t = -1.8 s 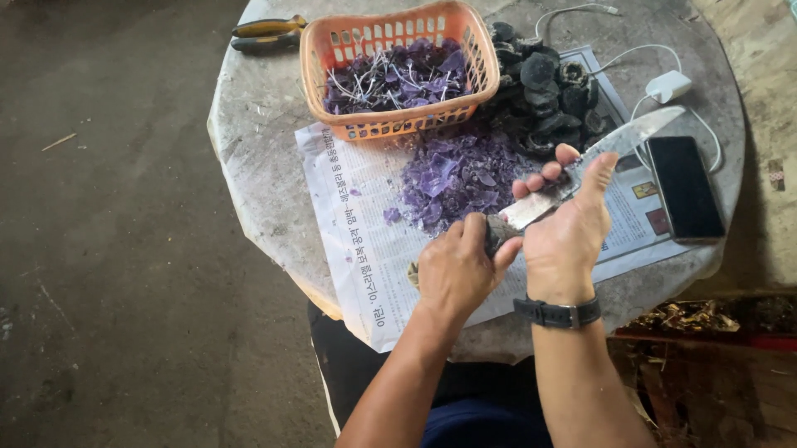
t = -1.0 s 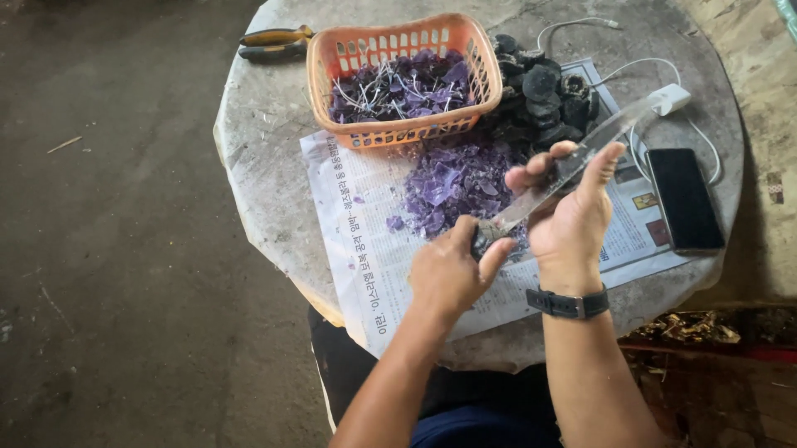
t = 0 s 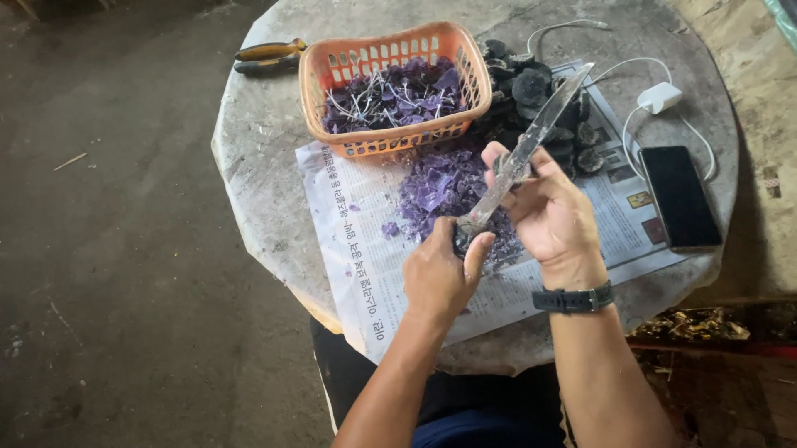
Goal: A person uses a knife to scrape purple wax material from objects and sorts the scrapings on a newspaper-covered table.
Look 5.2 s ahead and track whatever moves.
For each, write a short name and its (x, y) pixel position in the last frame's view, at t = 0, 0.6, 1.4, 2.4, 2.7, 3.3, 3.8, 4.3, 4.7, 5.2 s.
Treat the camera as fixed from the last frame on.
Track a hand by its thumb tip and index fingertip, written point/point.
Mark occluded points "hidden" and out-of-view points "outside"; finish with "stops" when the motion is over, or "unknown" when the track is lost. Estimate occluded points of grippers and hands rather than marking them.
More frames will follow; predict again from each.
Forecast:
long knife with dark handle: (501, 187) (523, 196) (521, 207) (477, 190) (462, 179) (442, 187) (444, 183) (438, 188) (440, 189) (428, 189)
dark round wax-coated cap: (512, 168) (534, 157) (550, 177) hidden hidden hidden hidden hidden hidden hidden
left hand: (490, 237)/(460, 229) (499, 248)/(468, 235) (510, 248)/(470, 236) (471, 237)/(456, 231) (453, 238)/(443, 232) (433, 242)/(434, 231) (434, 243)/(436, 221) (427, 245)/(432, 225) (431, 245)/(433, 225) (429, 249)/(435, 247)
right hand: (528, 178)/(518, 141) (572, 137)/(515, 134) (603, 154)/(544, 166) (547, 94)/(529, 103) (495, 71)/(500, 46) (399, 121)/(410, 89) (399, 46)/(392, 53) (401, 106)/(416, 114) (392, 126)/(413, 130) (409, 78)/(409, 75)

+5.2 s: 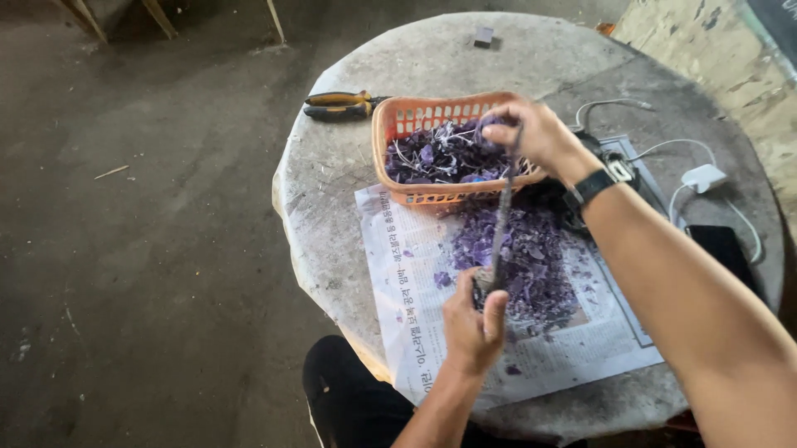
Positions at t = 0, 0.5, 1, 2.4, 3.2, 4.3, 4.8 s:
long knife with dark handle: (499, 236) (521, 246) (567, 259) (565, 252) (560, 246) (552, 247) (581, 254)
dark round cap with thick purple wax: (496, 132) (571, 209) (596, 227) (604, 235) (573, 218) (604, 226) (592, 229)
left hand: (502, 295)/(498, 292) (518, 288)/(501, 278) (552, 305)/(522, 290) (550, 286)/(520, 286) (539, 290)/(506, 291) (540, 280)/(522, 286) (552, 296)/(518, 297)
right hand: (484, 133)/(481, 130) (588, 193)/(570, 179) (678, 209)/(578, 202) (673, 210)/(600, 201) (637, 189)/(569, 201) (668, 201)/(586, 192) (672, 213)/(584, 211)

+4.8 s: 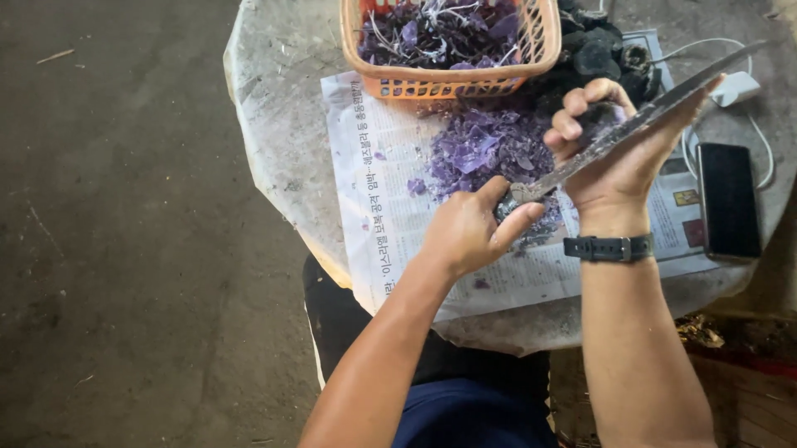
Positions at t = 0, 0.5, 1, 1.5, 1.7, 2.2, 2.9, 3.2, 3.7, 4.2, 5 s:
long knife with dark handle: (578, 162) (575, 166) (574, 153) (554, 143) (535, 144) (575, 147) (571, 145) (536, 124) (544, 136) (553, 143) (566, 154)
dark round cap with thick purple wax: (600, 123) (604, 125) (611, 115) (588, 109) (602, 115) (585, 115) (605, 128) (590, 139) (568, 112) (575, 107) (591, 115)
left hand: (536, 210)/(498, 211) (540, 205)/(503, 200) (538, 198)/(495, 192) (526, 190)/(492, 198) (520, 197)/(496, 197) (533, 206)/(503, 201) (545, 198)/(497, 195) (526, 183)/(491, 186) (527, 184)/(495, 183) (529, 192)/(499, 187) (537, 199)/(502, 192)
right hand: (712, 100)/(594, 100) (684, 97)/(607, 114) (682, 85)/(604, 98) (629, 104)/(593, 67) (658, 98)/(606, 79) (645, 78)/(583, 83) (668, 89)/(587, 99) (634, 120)/(587, 92) (602, 95)/(568, 57) (615, 78)/(569, 61) (641, 89)/(564, 87)

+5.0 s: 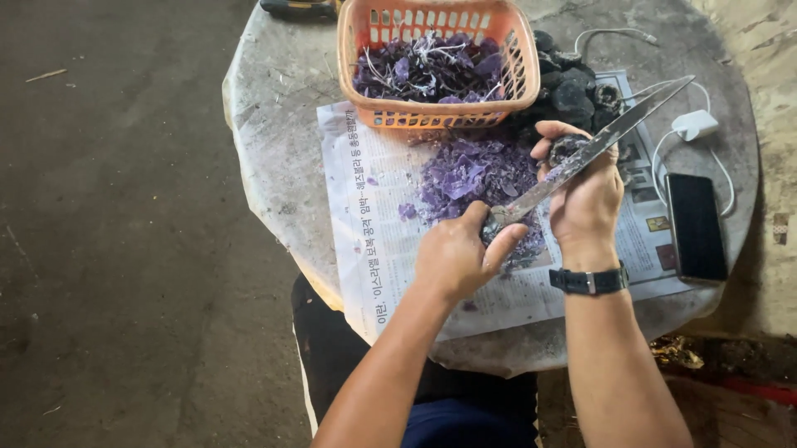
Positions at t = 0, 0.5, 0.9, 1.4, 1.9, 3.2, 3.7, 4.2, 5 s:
long knife with dark handle: (548, 185) (541, 184) (513, 172) (528, 172) (524, 176) (482, 218) (482, 218) (482, 209) (484, 205)
dark round cap with thick purple wax: (569, 153) (572, 153) (556, 138) (552, 145) (599, 152) (647, 158) (624, 140) (595, 118) hidden
left hand: (521, 230)/(489, 222) (513, 229)/(486, 221) (506, 213)/(485, 215) (513, 223)/(487, 218) (522, 226)/(493, 222) (450, 261)/(438, 194) unknown
right hand: (613, 132)/(544, 127) (605, 125)/(564, 135) (555, 150)/(558, 140) (570, 148)/(570, 148) (594, 170)/(609, 180) (638, 156)/(644, 131) (670, 259)/(668, 256) (625, 120)/(610, 115) (463, 33)/(463, 27)

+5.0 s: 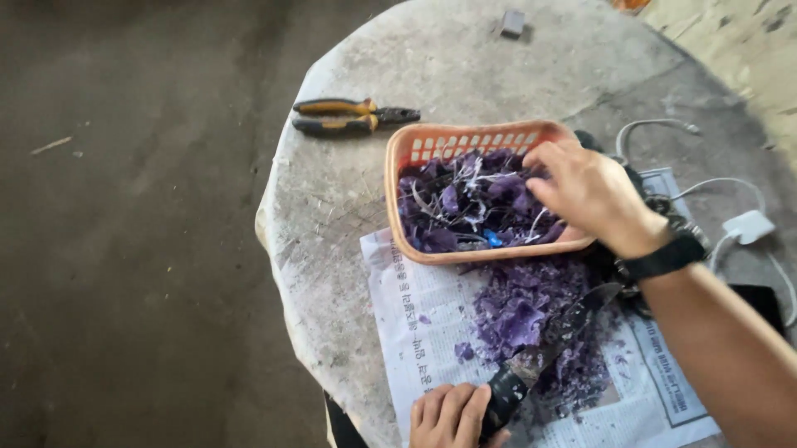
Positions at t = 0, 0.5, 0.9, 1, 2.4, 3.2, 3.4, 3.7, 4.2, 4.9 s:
long knife with dark handle: (548, 345) (550, 348) (550, 348) (550, 348) (553, 371) (587, 396) (624, 403) (640, 416) (623, 397) (609, 389)
dark round wax-coated cap: hidden hidden hidden hidden (650, 267) (695, 366) (713, 381) (692, 379) (724, 412) (704, 405)
right hand: (529, 188)/(527, 178) (494, 234)/(487, 220) (488, 245)/(472, 238) (487, 236)/(487, 239) (674, 281)/(670, 283) (736, 373)/(679, 320) (775, 390)/(690, 351) (751, 365)/(668, 338) outside/(699, 387) outside/(687, 381)

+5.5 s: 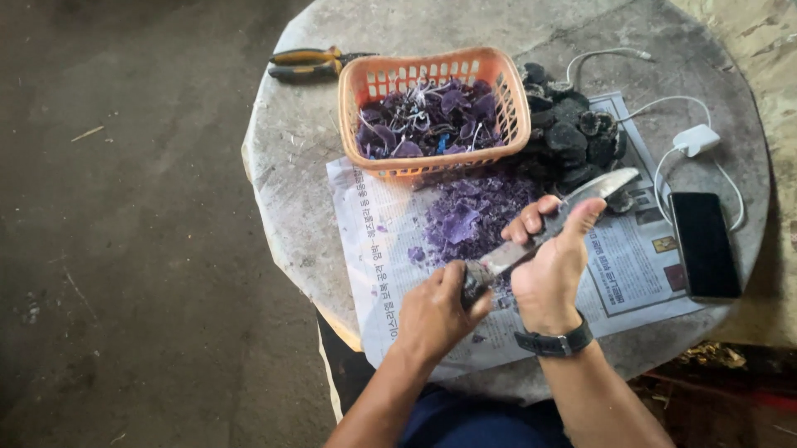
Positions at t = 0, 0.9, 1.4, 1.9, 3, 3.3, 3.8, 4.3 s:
long knife with dark handle: (511, 254) (504, 248) (503, 245) (518, 259) (506, 245) (476, 226) (503, 252) (489, 236)
dark round wax-coated cap: (553, 221) (528, 215) (545, 221) (557, 219) (547, 222) (542, 237) stops
left hand: (495, 296)/(463, 270) (490, 298)/(472, 284) (491, 294)/(468, 281) (501, 309)/(474, 286) (492, 291)/(460, 263) (474, 282)/(449, 259) (482, 299)/(461, 267) (477, 289)/(459, 264)
right hand: (605, 204)/(543, 209) (540, 215)/(524, 183) (566, 217)/(526, 191) (596, 202)/(531, 206) (586, 202)/(536, 196) (549, 213)/(542, 192) (532, 232)/(525, 207) (552, 223)/(538, 202)

